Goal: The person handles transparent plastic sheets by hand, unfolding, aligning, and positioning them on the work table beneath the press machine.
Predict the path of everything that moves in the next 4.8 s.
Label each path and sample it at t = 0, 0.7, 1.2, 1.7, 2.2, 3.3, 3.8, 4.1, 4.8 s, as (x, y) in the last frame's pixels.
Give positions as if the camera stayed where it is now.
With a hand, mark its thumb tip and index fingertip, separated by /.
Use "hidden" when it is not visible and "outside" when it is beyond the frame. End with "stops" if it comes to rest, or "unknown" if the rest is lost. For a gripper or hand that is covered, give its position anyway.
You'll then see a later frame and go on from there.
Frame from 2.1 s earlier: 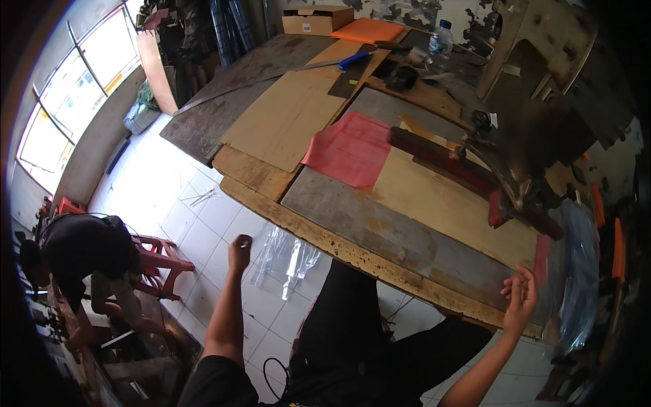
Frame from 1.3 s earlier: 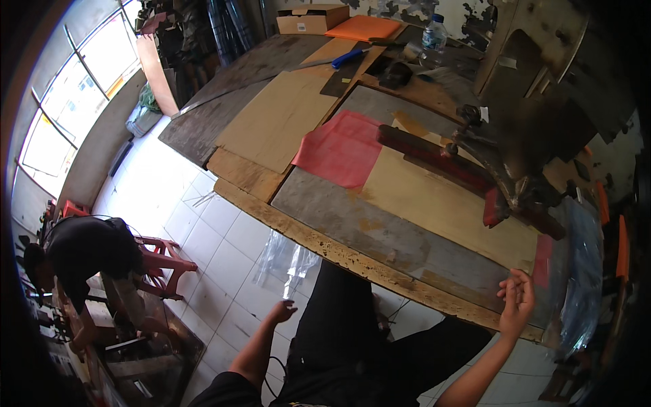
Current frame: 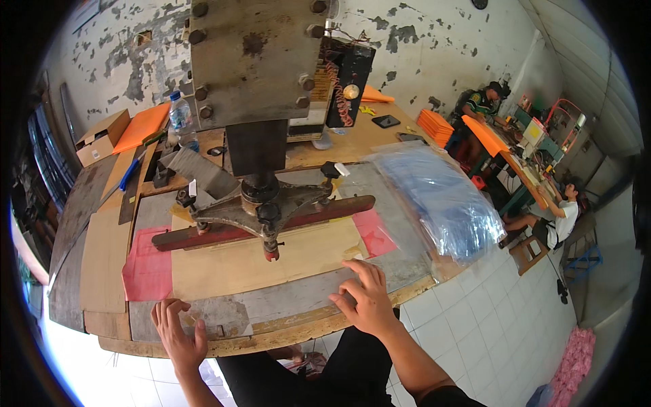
left hand: (201, 318)/(187, 313) (204, 317)/(192, 311) (205, 316)/(198, 319) (200, 318)/(195, 319) (198, 316)/(194, 319) (197, 316)/(194, 315) (196, 316)/(194, 317) (198, 316)/(196, 317) (310, 368)/(328, 362)
right hand: (333, 297)/(347, 292) (330, 290)/(344, 277) (335, 284)/(347, 279) (336, 281)/(347, 278) (335, 281)/(346, 277) (337, 282)/(346, 280) (337, 282)/(346, 279) (337, 284)/(346, 280) (335, 363)/(352, 359)

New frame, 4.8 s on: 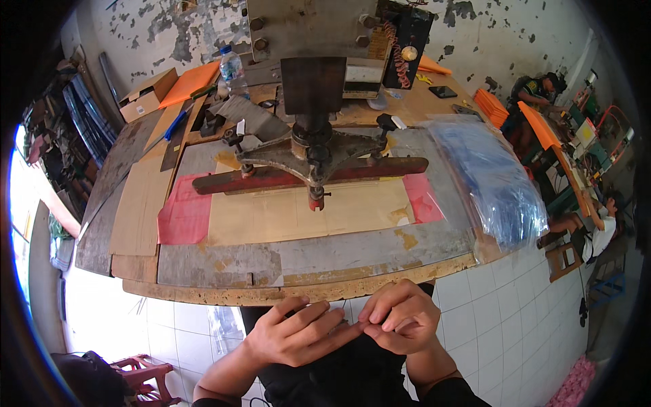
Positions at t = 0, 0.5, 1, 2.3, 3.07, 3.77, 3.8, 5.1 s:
left hand: (335, 329)/(356, 326) (337, 331)/(364, 331) (333, 333)/(367, 334) (338, 341)/(376, 351) (337, 340)/(374, 349) (337, 340)/(373, 348) stops
right hand: (363, 328)/(383, 325) (364, 338)/(388, 331) (367, 343)/(392, 326) (371, 345)/(380, 316) (369, 339)/(381, 316) stops

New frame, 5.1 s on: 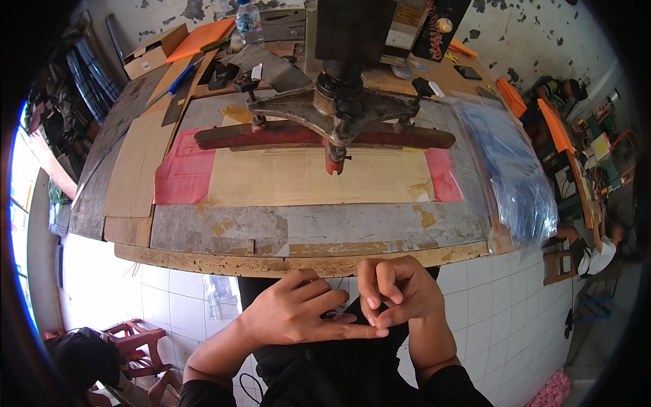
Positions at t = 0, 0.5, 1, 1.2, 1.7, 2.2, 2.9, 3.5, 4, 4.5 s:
transparent plastic sheet: hidden hidden hidden hidden hidden hidden (508, 166) (512, 168) (514, 184) (513, 175)
left hand: (344, 314)/(384, 330) (340, 317)/(380, 330) (340, 316)/(380, 328) (338, 321)/(378, 331) (334, 316)/(381, 326) (334, 320)/(368, 312) (243, 227)/(242, 218) (246, 228)/(245, 220) (245, 230)/(245, 215) (244, 231)/(243, 213)
right hand: (376, 326)/(403, 299) (373, 322)/(395, 299) (374, 323)/(394, 299) (373, 324)/(395, 300) (372, 320)/(393, 297) (367, 306)/(389, 289) (502, 217)/(521, 203) (570, 208)/(565, 201) (565, 262)/(577, 264) (507, 209)/(525, 202)

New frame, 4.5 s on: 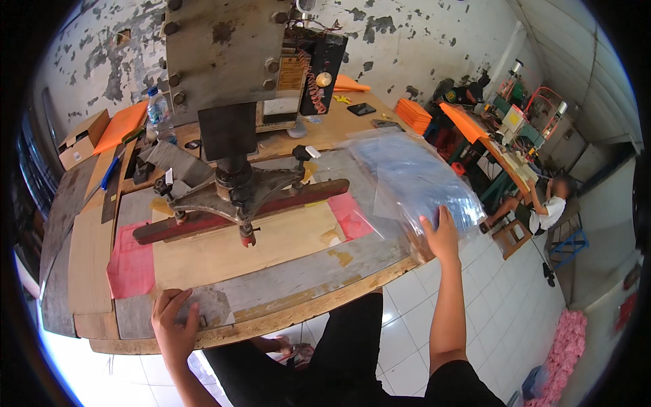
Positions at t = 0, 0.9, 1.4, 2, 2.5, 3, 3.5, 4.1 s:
transparent plastic sheet: (419, 188) (417, 186) (413, 187) (407, 201) (319, 289) (272, 368) (263, 333) (270, 372)
left hand: (193, 310)/(187, 296) (193, 310)/(188, 297) (192, 310)/(187, 298) (216, 324)/(203, 306) (297, 327)/(278, 287) (235, 355)/(241, 326) (165, 310)/(166, 304) (237, 393)/(205, 382)
right hand: (422, 220)/(439, 207) (437, 217)/(442, 214) (444, 211)/(448, 205) (439, 248)/(437, 236) (365, 369)/(348, 316) (333, 366)/(302, 343) (371, 299)/(368, 288) (333, 359)/(314, 318)

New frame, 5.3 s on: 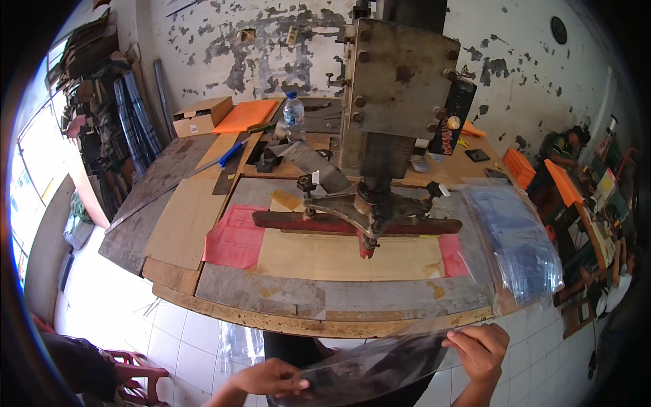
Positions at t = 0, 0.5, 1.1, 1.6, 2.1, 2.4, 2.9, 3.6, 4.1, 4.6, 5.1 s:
transparent plastic sheet: (374, 368) (364, 364) (376, 366) (365, 372) (346, 372) (351, 371) (334, 370) (354, 377) (349, 375) (354, 372) (353, 365)
left hand: (306, 386)/(299, 394) (280, 371)/(279, 369) (298, 355)/(306, 370) (316, 369)/(318, 384) (344, 377)/(351, 385) (337, 377)/(347, 380) (348, 374)/(350, 363) (353, 366)/(355, 360) (348, 358)/(355, 350) (352, 345)/(362, 326) (330, 345)/(326, 322)
right hand: (450, 337)/(451, 333) (474, 335)/(472, 337) (432, 377)/(441, 354) (405, 385)/(408, 376) (351, 402)/(358, 360) (351, 400)/(353, 359) (355, 385)/(356, 352) (363, 365)/(363, 348) (362, 357)/(364, 341) (367, 336)/(367, 320) (386, 328)/(385, 321)

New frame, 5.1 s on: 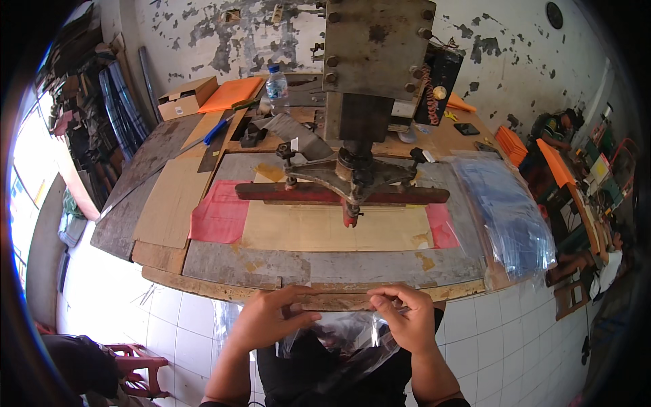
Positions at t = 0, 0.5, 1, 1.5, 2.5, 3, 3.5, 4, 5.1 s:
transparent plastic sheet: (341, 339) (355, 342) (357, 316) (355, 307) (350, 294) (346, 291) stops
left hand: (317, 318)/(312, 294) (280, 312)/(269, 301) (294, 283)/(284, 260) (289, 265)/(282, 236) (279, 255)/(285, 250) (282, 253)/(287, 245) (278, 248)/(276, 234) (277, 251)/(274, 236) (270, 249)/(268, 231)
right hand: (373, 299)/(372, 292) (420, 274)/(416, 274) (435, 244)/(431, 247) (428, 242)/(429, 244) (410, 246)/(410, 240) (409, 249)/(408, 243) (412, 254)/(411, 250) (412, 248)/(410, 248) (420, 249)/(418, 251)

